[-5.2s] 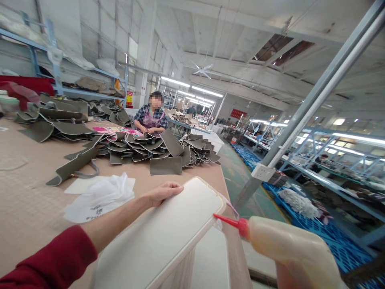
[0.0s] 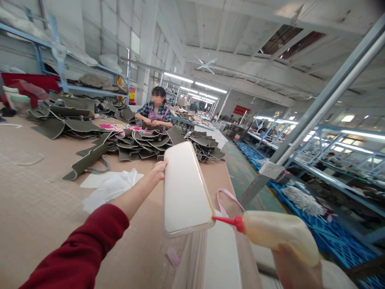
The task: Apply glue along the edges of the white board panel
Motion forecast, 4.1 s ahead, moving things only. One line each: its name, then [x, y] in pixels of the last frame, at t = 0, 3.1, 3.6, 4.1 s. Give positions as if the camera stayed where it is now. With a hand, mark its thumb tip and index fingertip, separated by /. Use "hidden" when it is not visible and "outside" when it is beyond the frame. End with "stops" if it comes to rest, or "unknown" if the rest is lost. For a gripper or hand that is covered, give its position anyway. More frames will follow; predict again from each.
white rounded board panel: [186, 191] [197, 188] [195, 198] [176, 197]
glue squeeze bottle with red nozzle: [274, 231] [218, 210] [245, 220] [281, 233]
left hand: [169, 159]/[170, 160] [169, 193]/[177, 194] [198, 181]/[199, 176] [181, 180]/[188, 175]
right hand: [275, 243]/[286, 227] [225, 213]/[223, 208] unknown

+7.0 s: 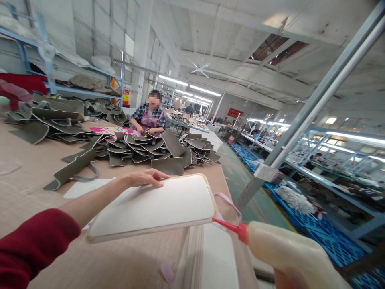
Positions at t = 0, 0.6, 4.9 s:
white rounded board panel: [158, 206] [158, 222] [155, 236]
glue squeeze bottle with red nozzle: hidden [274, 243] [290, 217]
left hand: [164, 188]/[174, 183] [167, 196]/[175, 191] [161, 201]/[173, 190]

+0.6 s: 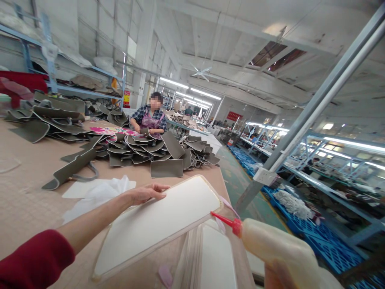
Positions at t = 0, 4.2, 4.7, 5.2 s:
white rounded board panel: [159, 223] [157, 236] [154, 222] [180, 233]
glue squeeze bottle with red nozzle: [274, 246] [290, 220] [268, 222] [251, 224]
left hand: [168, 198]/[176, 192] [163, 201]/[175, 191] [160, 195]/[172, 187] [183, 210]/[185, 206]
right hand: [283, 252]/[294, 239] [296, 231]/[288, 204] unknown

